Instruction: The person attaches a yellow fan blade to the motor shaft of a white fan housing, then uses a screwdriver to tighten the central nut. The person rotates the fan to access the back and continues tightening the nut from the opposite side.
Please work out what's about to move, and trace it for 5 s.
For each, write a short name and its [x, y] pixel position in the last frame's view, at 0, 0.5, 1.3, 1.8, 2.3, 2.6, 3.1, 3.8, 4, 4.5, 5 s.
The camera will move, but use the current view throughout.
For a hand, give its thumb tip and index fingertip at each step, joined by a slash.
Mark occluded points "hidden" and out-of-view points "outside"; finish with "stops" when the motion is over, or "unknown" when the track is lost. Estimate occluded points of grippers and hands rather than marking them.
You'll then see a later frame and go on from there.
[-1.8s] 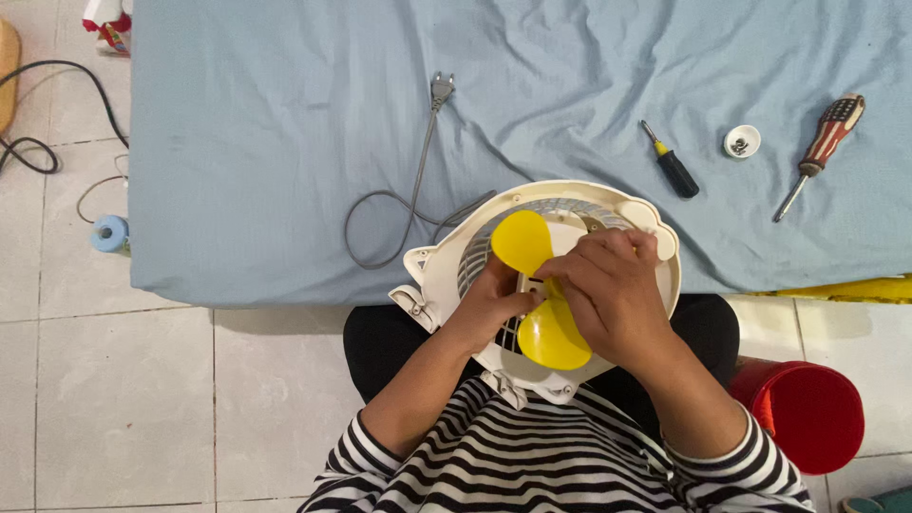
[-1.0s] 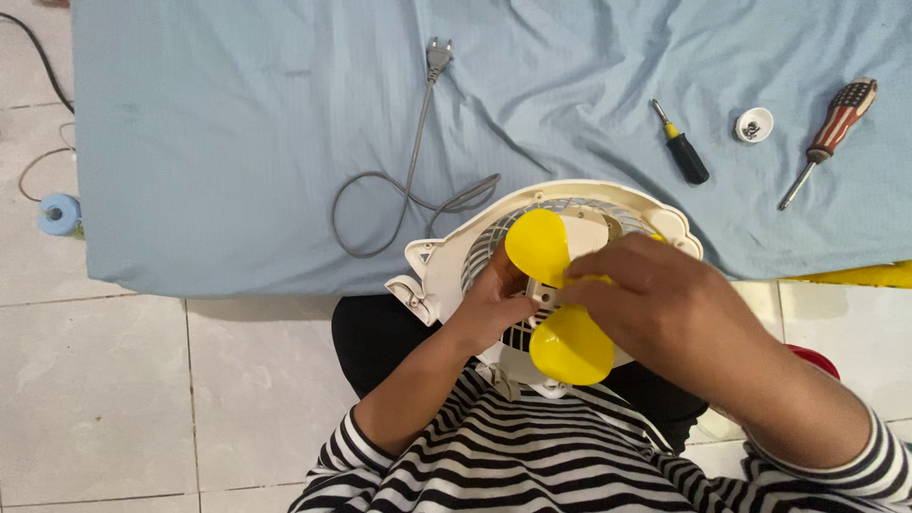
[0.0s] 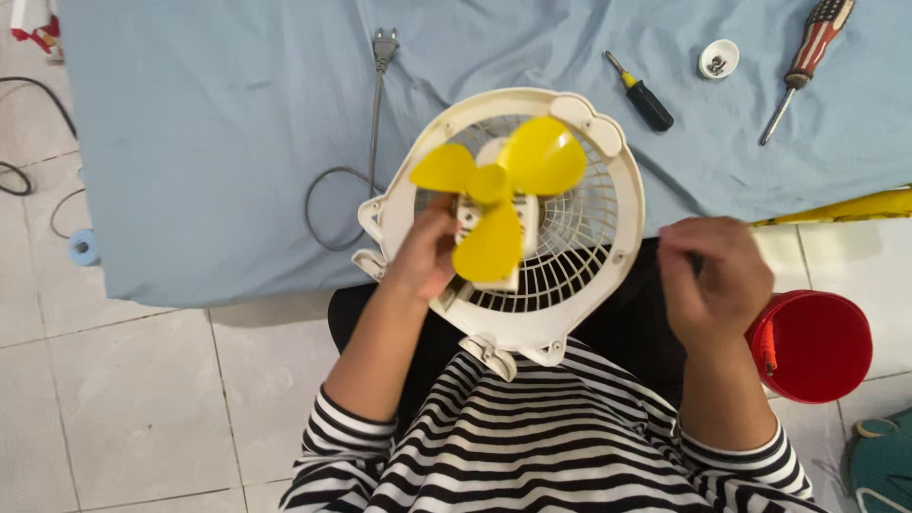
yellow fan blade with white motor unit: [490, 188] [460, 183] [450, 202] [449, 187] [459, 177] [461, 190] [474, 191] [472, 198] [483, 210] [555, 244] [552, 238]
white fan housing with grille: [509, 225] [514, 240] [540, 249] [544, 234] [535, 240] [530, 237] [533, 223] [538, 225] [536, 231] [523, 234] [526, 236]
left hand: [459, 226]/[475, 180] [431, 213]/[457, 176] [452, 182]/[496, 152] [434, 183]/[490, 153] [438, 169]/[469, 152] [444, 176]/[474, 159] [450, 180]/[477, 166] [451, 184]/[478, 175] [462, 192]/[491, 179] [517, 248]/[527, 225] [514, 258]/[520, 232]
right hand: [669, 240]/[674, 236] [545, 295]/[543, 291] [537, 294]/[539, 292] [561, 267]/[558, 269] [572, 290]/[551, 259] [541, 273]/[540, 256] [535, 265]/[533, 257] [538, 266]/[523, 256] [542, 275]/[534, 257] [587, 291]/[598, 272] [533, 284]/[518, 263]

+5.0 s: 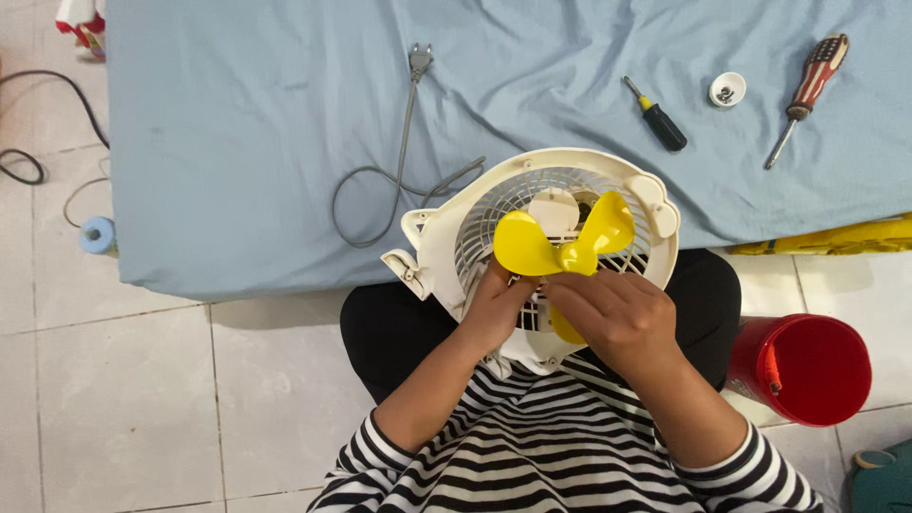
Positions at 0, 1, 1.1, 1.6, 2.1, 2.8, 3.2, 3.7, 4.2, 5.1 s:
yellow fan blade with white motor unit: [574, 259] [575, 251] [574, 251] [575, 254] [577, 254] [580, 278] [581, 289] [569, 277] [566, 282] [570, 294]
white fan housing with grille: [549, 256] [549, 253] [548, 253] [550, 255] [553, 257] [552, 277] stops
left hand: [536, 277]/[543, 253] [541, 278]/[535, 250] [540, 276]/[536, 251] [542, 277]/[534, 252] [540, 276]/[533, 252] [537, 294]/[544, 276] [538, 299]/[533, 249] [535, 290]/[532, 263] [537, 288]/[539, 268] [533, 292]/[532, 271]
right hand: [566, 303]/[553, 283] [551, 278]/[561, 273] [552, 277]/[557, 272] [557, 280]/[562, 277] [558, 277]/[558, 275] [605, 285]/[581, 265] [595, 294]/[574, 276] [574, 308]/[573, 262] [565, 319]/[576, 261] [567, 322]/[578, 267]

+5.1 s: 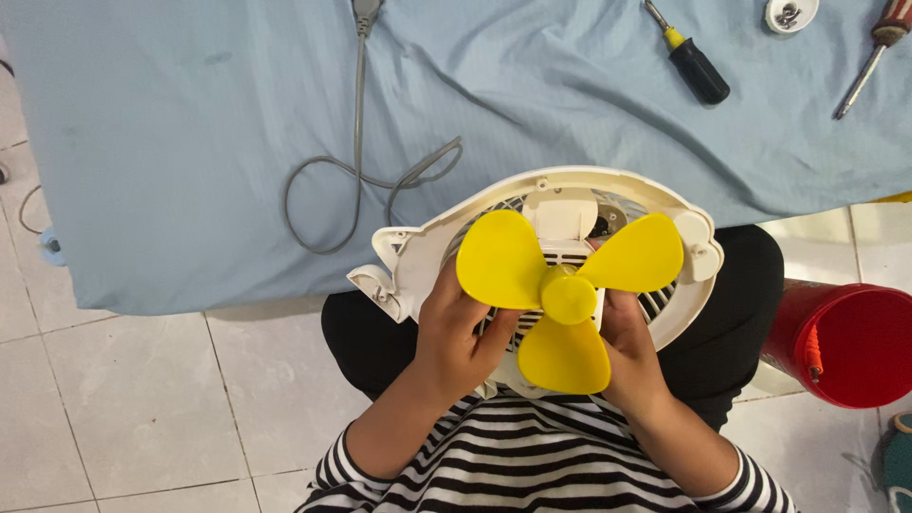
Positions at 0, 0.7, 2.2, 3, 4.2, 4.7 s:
yellow fan blade with white motor unit: [569, 296] [569, 300] [576, 299] [587, 317] [580, 307] [573, 305]
left hand: [519, 302]/[517, 278] [525, 309]/[528, 285] [512, 314]/[508, 307] [523, 350]/[525, 295] [497, 343]/[497, 287] [481, 335]/[476, 329]
right hand: [565, 326]/[583, 251] [574, 327]/[598, 251] [574, 328]/[612, 259] [581, 338]/[610, 265] [580, 323]/[608, 261] [575, 324]/[601, 263]

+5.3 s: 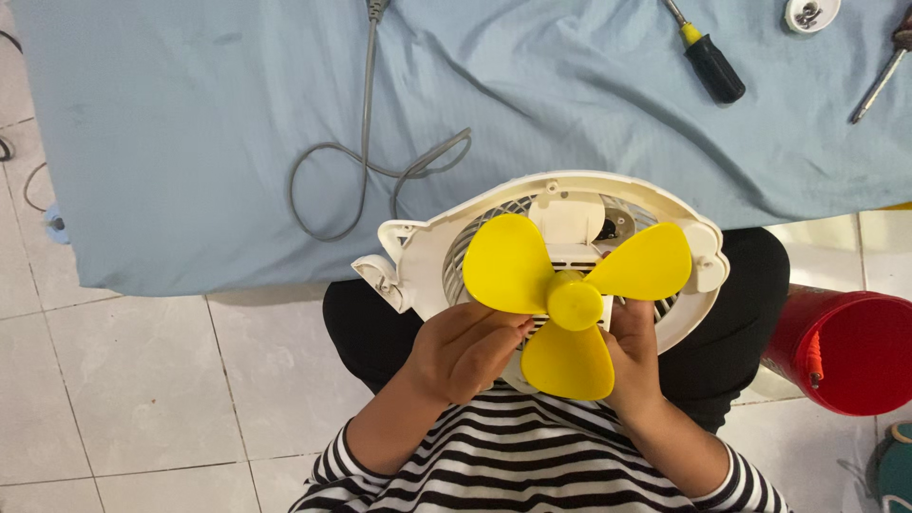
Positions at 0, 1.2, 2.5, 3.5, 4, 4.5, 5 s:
yellow fan blade with white motor unit: [574, 302] [571, 298] [563, 292] [546, 289] [568, 284] [550, 273] [554, 269]
left hand: [536, 323]/[515, 323] [530, 320]/[536, 302] [524, 297]/[505, 238] [529, 290]/[531, 271] [534, 288]/[537, 265] [526, 277]/[528, 250] [511, 270]/[511, 229]
right hand: [579, 321]/[607, 265] [577, 319]/[602, 261] [576, 317]/[611, 241] [575, 309]/[579, 247] [585, 289]/[573, 254] [588, 280]/[575, 260] [600, 272]/[584, 251]

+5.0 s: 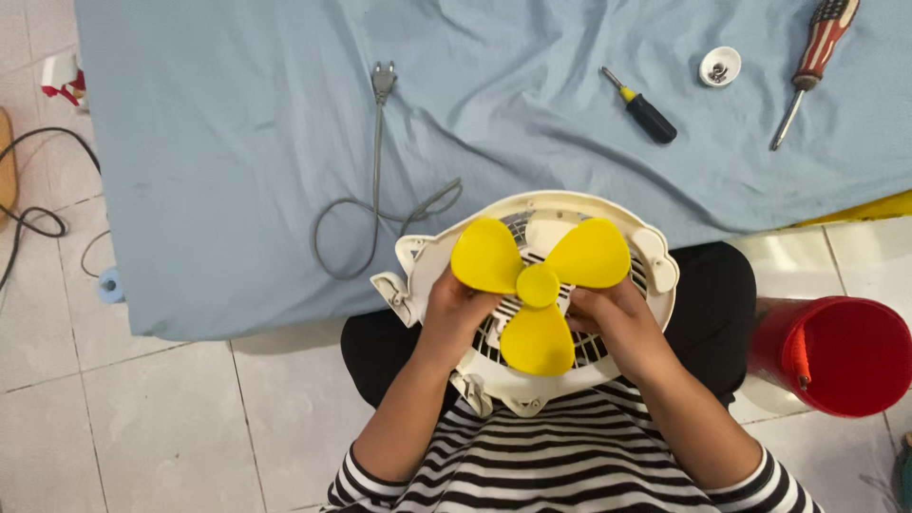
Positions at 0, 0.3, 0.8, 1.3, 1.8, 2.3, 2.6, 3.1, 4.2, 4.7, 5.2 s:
yellow fan blade with white motor unit: [537, 286] [546, 268] [548, 273] [557, 263] [558, 264] [551, 248] [541, 168] [538, 168] [544, 181] [562, 184] [566, 183]
white fan housing with grille: [539, 299] [537, 291] [541, 292] [541, 283] [544, 281] [543, 275] [542, 232] [545, 214] [534, 197] [538, 193] [537, 186]
left hand: [500, 287]/[497, 253] [486, 297]/[497, 241] [507, 288]/[498, 240] [512, 269]/[497, 230] [514, 256]/[504, 222] [515, 266]/[498, 216] [508, 189]/[496, 153] [498, 196]/[489, 141] [505, 185]/[508, 166] [533, 182]/[505, 139] [533, 176]/[501, 134]
right hand: [577, 287]/[564, 272] [577, 295]/[560, 264] [568, 300]/[559, 259] [573, 282]/[561, 263] [569, 268]/[558, 251] [568, 250]/[558, 229] [564, 194]/[560, 160] [594, 188]/[569, 168] [606, 192]/[614, 180] [601, 188]/[604, 171] [602, 194]/[595, 165]

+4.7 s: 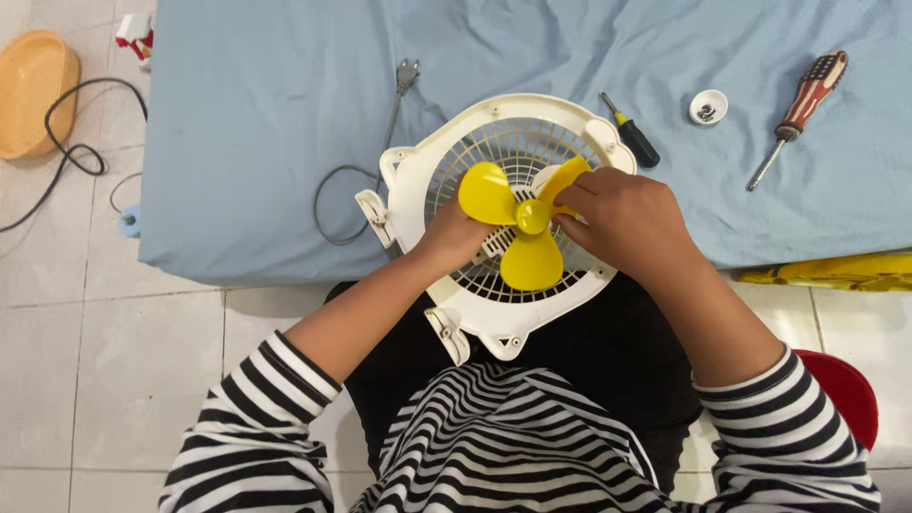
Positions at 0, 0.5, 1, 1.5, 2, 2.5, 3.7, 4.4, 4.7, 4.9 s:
yellow fan blade with white motor unit: [532, 218] [535, 217] [520, 215] [524, 220] [520, 218] [520, 216] [520, 173] [514, 170] [518, 174] [521, 172]
white fan housing with grille: [510, 222] [509, 215] [506, 219] [512, 221] [517, 217] [519, 217] [521, 175] stops
left hand: [509, 216]/[493, 178] [509, 209]/[489, 172] [496, 217]/[489, 175] [500, 212]/[479, 176] [489, 214]/[465, 168] [497, 356]/[488, 286] [457, 196]/[466, 172] [469, 203]/[476, 167] [471, 204]/[470, 179] [473, 199]/[476, 175]
right hand: [561, 220]/[564, 205] [563, 228]/[557, 199] [527, 232]/[497, 179] [541, 251]/[504, 172] [537, 250]/[503, 169] [548, 248]/[501, 176] [527, 203]/[510, 147] [521, 208]/[506, 144] [530, 204]/[510, 141] [540, 209]/[509, 142]

